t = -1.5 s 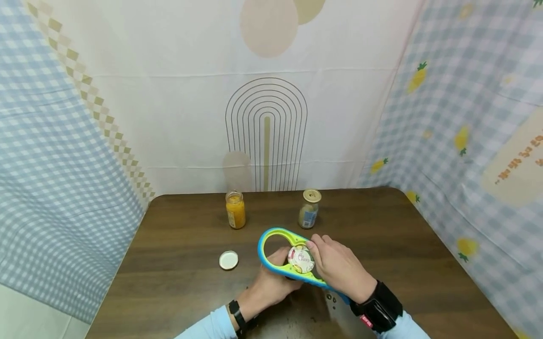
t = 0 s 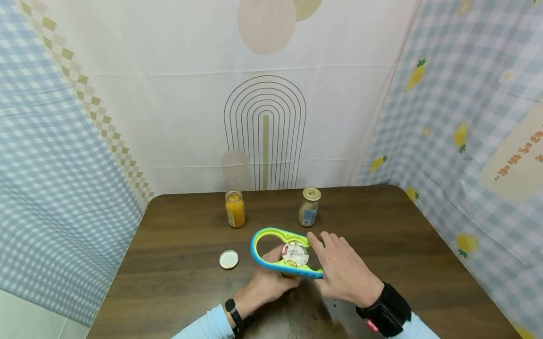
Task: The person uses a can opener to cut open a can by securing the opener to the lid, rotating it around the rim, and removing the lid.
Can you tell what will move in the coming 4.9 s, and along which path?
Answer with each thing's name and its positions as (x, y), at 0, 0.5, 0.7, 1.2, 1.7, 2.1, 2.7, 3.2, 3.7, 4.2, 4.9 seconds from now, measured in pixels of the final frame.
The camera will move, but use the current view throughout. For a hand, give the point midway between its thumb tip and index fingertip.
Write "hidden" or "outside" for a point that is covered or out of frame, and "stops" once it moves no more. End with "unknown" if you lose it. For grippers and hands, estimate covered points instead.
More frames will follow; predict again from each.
blue and green jar opener: (292, 255) (292, 256) (291, 259) (289, 260) (289, 262) (291, 259) (308, 261) (308, 264) (307, 266) (304, 270) (304, 270)
glass jar of yellow fruit chunks: (290, 276) (290, 276) (290, 278) (290, 279) (290, 279) (291, 279) (274, 255) (268, 249) (271, 237) (276, 224) (275, 211)
white lid with printed label: (294, 254) (294, 256) (294, 259) (294, 261) (294, 262) (296, 258) (313, 262) (312, 265) (312, 267) (309, 271) (309, 271)
left hand: (302, 261) (302, 261) (303, 266) (301, 271) (302, 273) (301, 274) (286, 257) (280, 249) (279, 238) (283, 227) (282, 215)
right hand: (314, 254) (316, 254) (315, 256) (314, 256) (314, 255) (314, 255) (329, 259) (331, 263) (329, 265) (325, 269) (325, 270)

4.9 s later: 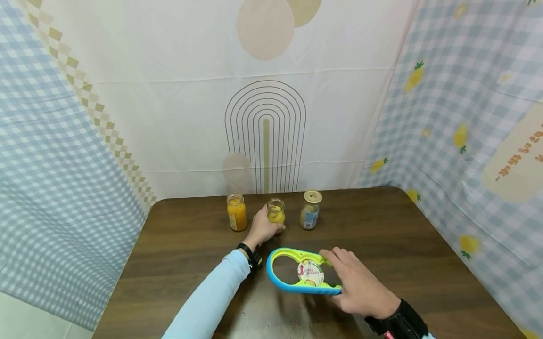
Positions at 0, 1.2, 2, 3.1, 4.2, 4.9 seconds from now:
left hand: (283, 217) (282, 214) (274, 215) (276, 266) (284, 269) (308, 262)

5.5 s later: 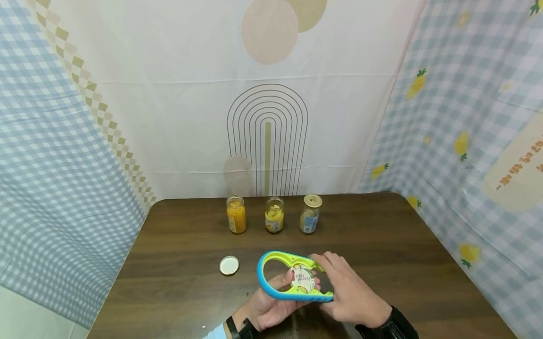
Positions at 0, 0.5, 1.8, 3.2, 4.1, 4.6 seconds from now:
blue and green jar opener: (297, 278) (299, 275) (314, 267) (317, 262) (321, 262) (322, 263)
white lid with printed label: (302, 280) (304, 277) (276, 279) (278, 266) (272, 265) (272, 265)
left hand: (307, 266) (308, 265) (287, 279) (284, 265) (279, 287) (281, 295)
right hand: (313, 278) (316, 277) (337, 267) (337, 265) (341, 266) (343, 267)

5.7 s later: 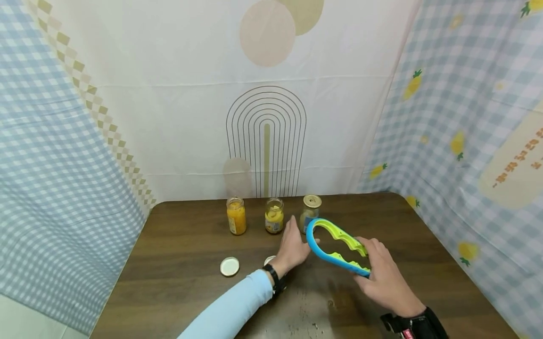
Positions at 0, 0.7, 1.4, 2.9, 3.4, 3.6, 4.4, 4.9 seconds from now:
blue and green jar opener: (339, 249) (338, 252) (337, 252) (331, 258) (317, 256) (316, 255) (315, 263) (313, 264)
glass jar of pale fruit with blue label: (309, 217) (311, 217) (313, 217) (302, 265) (306, 273) (306, 273) (307, 277) (307, 278)
gold metal lid: (312, 201) (313, 202) (316, 202) (312, 253) (318, 259) (318, 258) (318, 263) (318, 265)
left hand: (306, 226) (312, 218) (314, 216) (310, 268) (314, 269) (314, 269) (312, 274) (313, 276)
right hand: (356, 256) (355, 259) (354, 259) (348, 264) (337, 257) (338, 257) (326, 254) (325, 258)

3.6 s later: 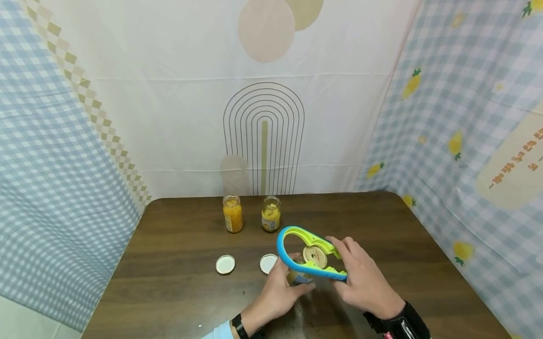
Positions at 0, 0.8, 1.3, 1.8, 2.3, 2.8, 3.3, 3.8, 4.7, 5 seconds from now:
blue and green jar opener: (312, 254) (311, 262) (309, 263) (309, 264) (311, 264) (311, 264) (311, 266) (313, 265) (305, 261) (305, 265)
gold metal lid: (315, 257) (314, 263) (314, 265) (313, 266) (315, 267) (315, 266) (316, 268) (317, 267) (311, 262) (311, 266)
right hand: (334, 256) (322, 253) (322, 257) (321, 258) (323, 259) (323, 259) (322, 261) (320, 262) (326, 264) (327, 267)

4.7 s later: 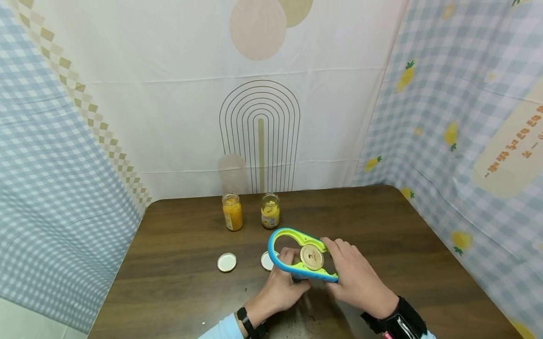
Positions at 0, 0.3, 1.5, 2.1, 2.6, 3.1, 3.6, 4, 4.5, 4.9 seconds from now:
blue and green jar opener: (305, 256) (305, 260) (302, 272) (302, 273) (304, 271) (323, 254) (335, 260) (334, 267) (330, 275) (328, 276)
glass jar of pale fruit with blue label: (302, 272) (304, 274) (299, 278) (299, 279) (300, 279) (299, 277) (292, 264) (289, 247) (302, 237) (312, 227)
gold metal lid: (311, 257) (311, 261) (309, 271) (310, 271) (311, 268) (331, 255) (342, 260) (340, 268) (337, 276) (334, 277)
left hand: (309, 267) (317, 267) (319, 277) (319, 277) (318, 283) (315, 280) (305, 265) (299, 251) (310, 241) (318, 232)
right hand: (326, 258) (327, 261) (326, 265) (328, 265) (326, 262) (346, 253) (354, 261) (350, 270) (345, 277) (340, 277)

